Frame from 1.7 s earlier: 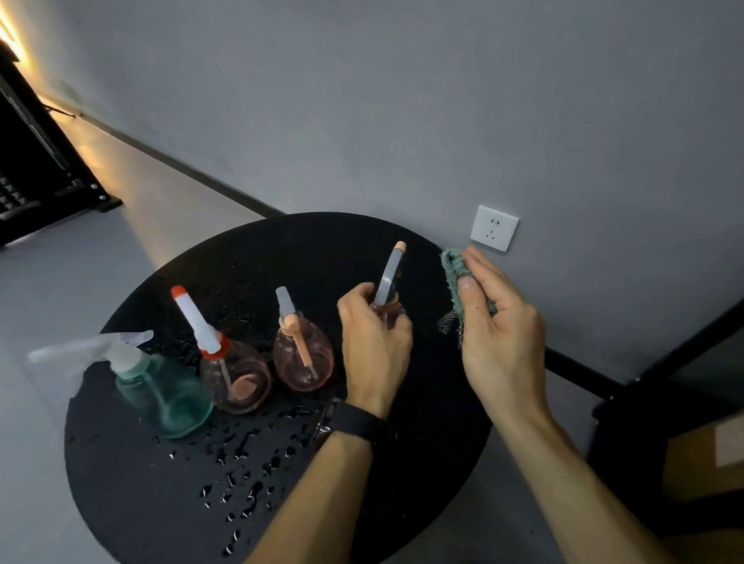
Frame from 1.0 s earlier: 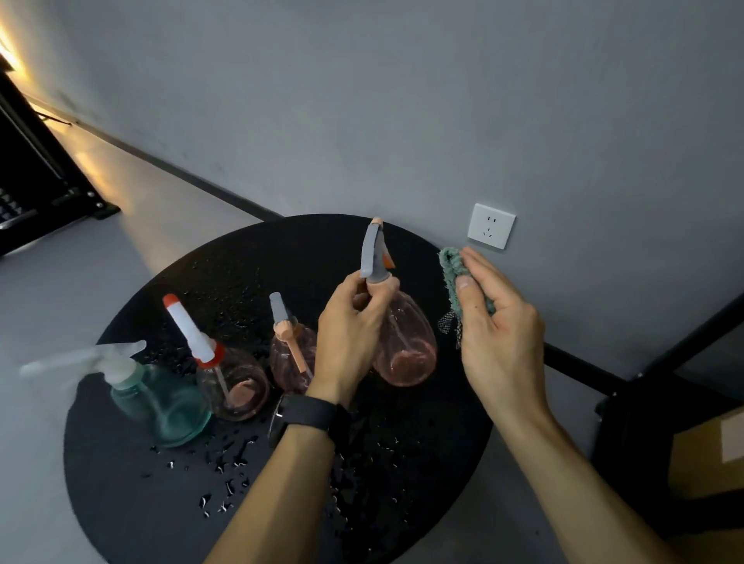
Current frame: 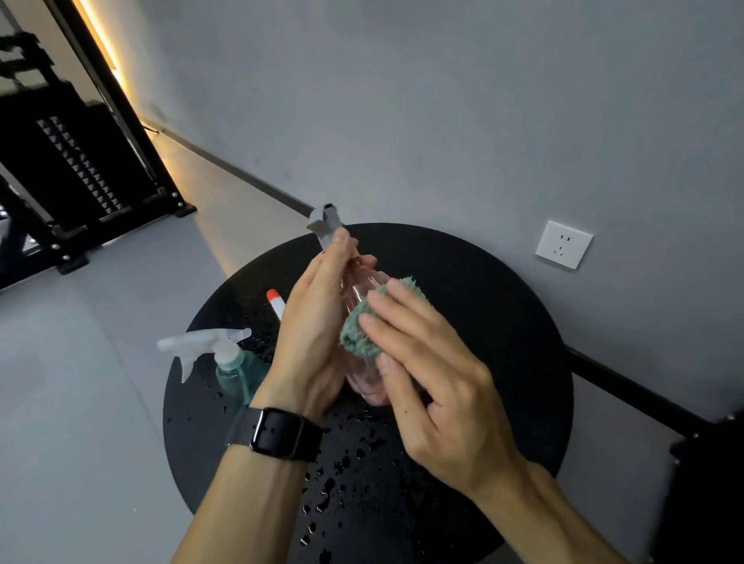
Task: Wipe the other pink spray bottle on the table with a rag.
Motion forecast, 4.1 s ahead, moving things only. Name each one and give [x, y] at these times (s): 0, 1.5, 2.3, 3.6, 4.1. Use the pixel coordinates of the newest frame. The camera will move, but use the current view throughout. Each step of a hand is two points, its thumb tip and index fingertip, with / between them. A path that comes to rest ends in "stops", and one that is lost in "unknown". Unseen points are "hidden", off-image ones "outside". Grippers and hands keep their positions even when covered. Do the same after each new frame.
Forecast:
pink spray bottle with grey and peach trigger: [360, 297] [328, 301] [322, 313] [324, 291] [365, 304]
green rag: [366, 323] [360, 318] [351, 302] [369, 287] [388, 259]
left hand: [349, 231]/[369, 253] [314, 235]/[358, 269] [322, 261]/[342, 276] [303, 256]/[347, 260] [363, 270]/[390, 279]
right hand: [389, 344]/[371, 305] [309, 353]/[362, 266] [352, 312]/[350, 264] [378, 302]/[370, 250] [397, 271]/[383, 227]

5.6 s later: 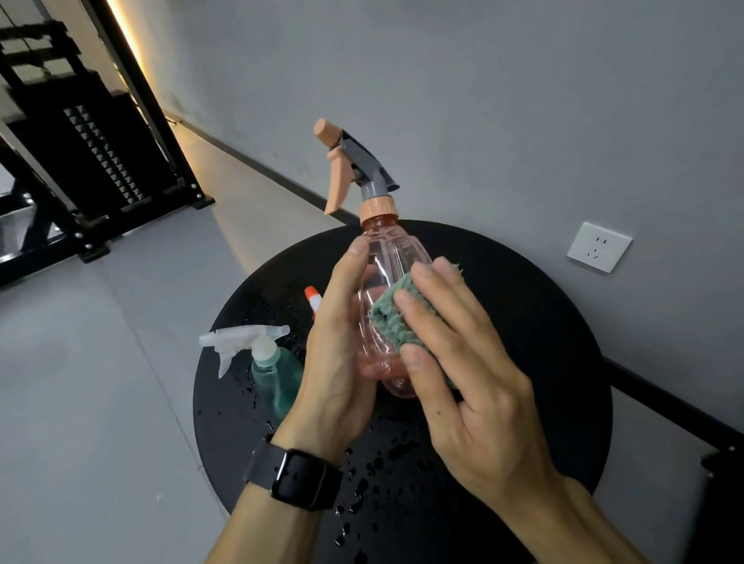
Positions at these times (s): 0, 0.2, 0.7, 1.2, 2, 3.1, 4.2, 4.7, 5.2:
pink spray bottle with grey and peach trigger: [384, 270] [391, 262] [397, 312] [378, 271] [378, 291] [387, 311] [397, 310] [392, 301] [418, 319]
green rag: [398, 310] [396, 306] [406, 277] [388, 304] [389, 303] [404, 296] [427, 280] [428, 287] [440, 272]
left hand: [366, 241]/[410, 260] [372, 244]/[422, 254] [381, 253]/[432, 274] [353, 239]/[411, 249] [350, 241]/[410, 255] [372, 254]/[416, 260] [391, 255]/[413, 261] [364, 251]/[414, 263] [405, 265]/[447, 279]
right hand: [412, 335]/[413, 280] [413, 327]/[409, 271] [421, 289]/[409, 239] [410, 323]/[403, 265] [407, 319]/[396, 265] [420, 312]/[405, 262] [442, 293]/[429, 241] [445, 305]/[435, 245] [455, 283]/[439, 230]

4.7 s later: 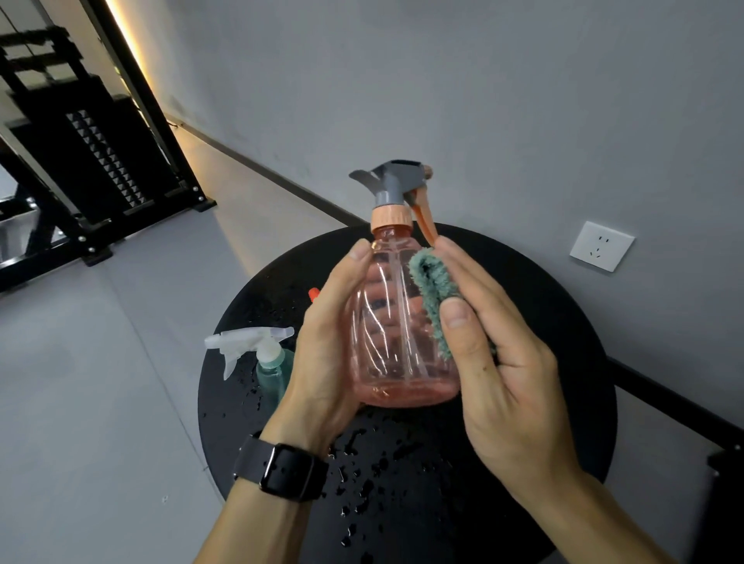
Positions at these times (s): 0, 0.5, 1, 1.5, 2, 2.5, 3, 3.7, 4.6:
pink spray bottle with grey and peach trigger: [398, 302] [424, 320] [343, 283] [350, 272] [335, 271] [355, 278] [339, 276] [350, 287] [442, 388]
green rag: [434, 288] [445, 274] [409, 309] [424, 268] [370, 260] [412, 275] [367, 297] [428, 287] [439, 257]
left hand: [369, 253]/[418, 264] [410, 267]/[452, 280] [312, 230]/[358, 241] [297, 234]/[358, 236] [322, 245]/[380, 238] [315, 240]/[381, 241] [319, 248]/[390, 252] [326, 255]/[364, 258] [463, 311]/[469, 331]
right hand: [450, 306]/[440, 247] [460, 284]/[444, 231] [416, 327]/[415, 268] [432, 282]/[444, 224] [380, 293]/[390, 234] [423, 303]/[432, 247] [381, 320]/[387, 267] [441, 301]/[435, 248] [458, 281]/[453, 236]

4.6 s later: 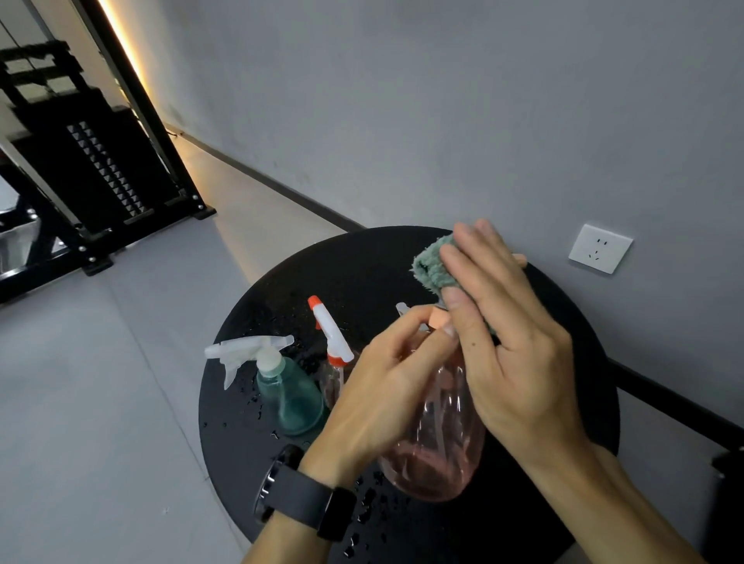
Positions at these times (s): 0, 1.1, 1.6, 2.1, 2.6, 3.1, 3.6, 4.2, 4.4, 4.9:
pink spray bottle with grey and peach trigger: [442, 395] [446, 388] [423, 369] [423, 364] [408, 364] [418, 370] [413, 372] [439, 381] [441, 405] [457, 407]
green rag: [437, 265] [457, 262] [451, 290] [419, 287] [474, 279] [425, 306] [491, 288] [505, 285] [480, 288] [430, 289]
left hand: [461, 318]/[468, 338] [446, 323]/[463, 324] [435, 306]/[438, 307] [458, 355]/[452, 358] [456, 354]/[448, 309] [459, 355]/[454, 368] [469, 368]/[433, 341] [440, 330]/[455, 317] [433, 320]/[447, 315] [455, 322]/[473, 296]
right hand: [456, 288]/[450, 244] [478, 288]/[474, 245] [468, 312]/[463, 272] [454, 311]/[433, 266] [506, 288]/[479, 255] [457, 325]/[427, 286] [513, 291]/[489, 262] [510, 281]/[490, 244] [489, 292]/[468, 248] [456, 315]/[442, 264]

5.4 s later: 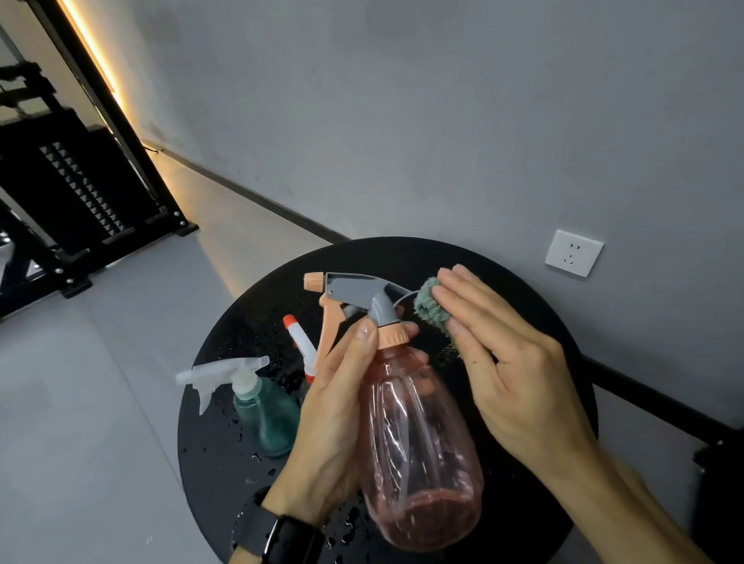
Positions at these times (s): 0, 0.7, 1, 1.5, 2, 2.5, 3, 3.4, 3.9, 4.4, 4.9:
pink spray bottle with grey and peach trigger: [410, 419] [413, 420] [413, 422] [409, 423] [373, 402] [390, 407] [400, 428] [402, 439] [449, 444] [471, 435] [486, 408]
green rag: [431, 305] [425, 315] [427, 283] [384, 330] [370, 355] [369, 333] [442, 287] [420, 319] [475, 309] [512, 330] [549, 327]
left hand: [382, 329]/[417, 328] [401, 334]/[421, 325] [423, 343]/[425, 342] [402, 349]/[410, 360] [367, 326]/[371, 321] [378, 337]/[389, 332] [403, 329]/[423, 342] [435, 363]/[430, 370] [467, 351]/[476, 356] [489, 355]/[489, 339] [504, 356]/[489, 306]
right hand: [451, 322]/[438, 282] [445, 333]/[432, 291] [454, 304]/[439, 257] [408, 352]/[385, 310] [402, 359]/[372, 324] [394, 348]/[376, 308] [453, 293]/[436, 251] [433, 319]/[409, 284] [488, 308]/[468, 274] [525, 328]/[507, 302] [564, 320]/[546, 296]

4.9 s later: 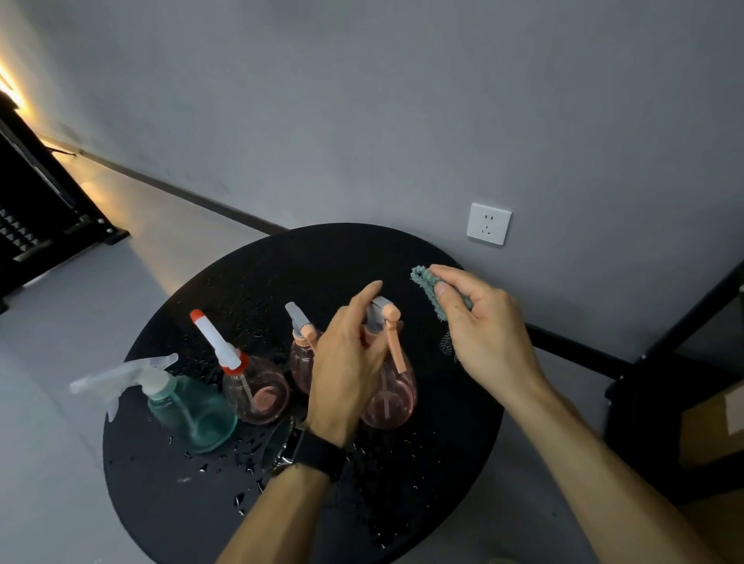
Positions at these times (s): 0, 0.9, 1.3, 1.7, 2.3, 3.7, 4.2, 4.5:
pink spray bottle with grey and peach trigger: [389, 372] [386, 349] [389, 349] [376, 368] stops
green rag: [431, 291] [429, 298] [428, 297] [413, 295] [322, 326] [256, 335] [263, 310] [276, 331]
left hand: [399, 322]/[382, 278] [390, 313]/[372, 290] [394, 328]/[378, 285] [360, 319]/[370, 279] [301, 290]/[298, 289] [227, 292]/[246, 294] [262, 331]/[230, 277] [283, 348]/[254, 282]
right hand: [442, 283]/[428, 262] [440, 289]/[427, 270] [438, 287]/[425, 269] [422, 283]/[407, 265] [337, 286]/[305, 269] [264, 327]/[258, 306] [281, 333]/[285, 295] [267, 315]/[271, 303]

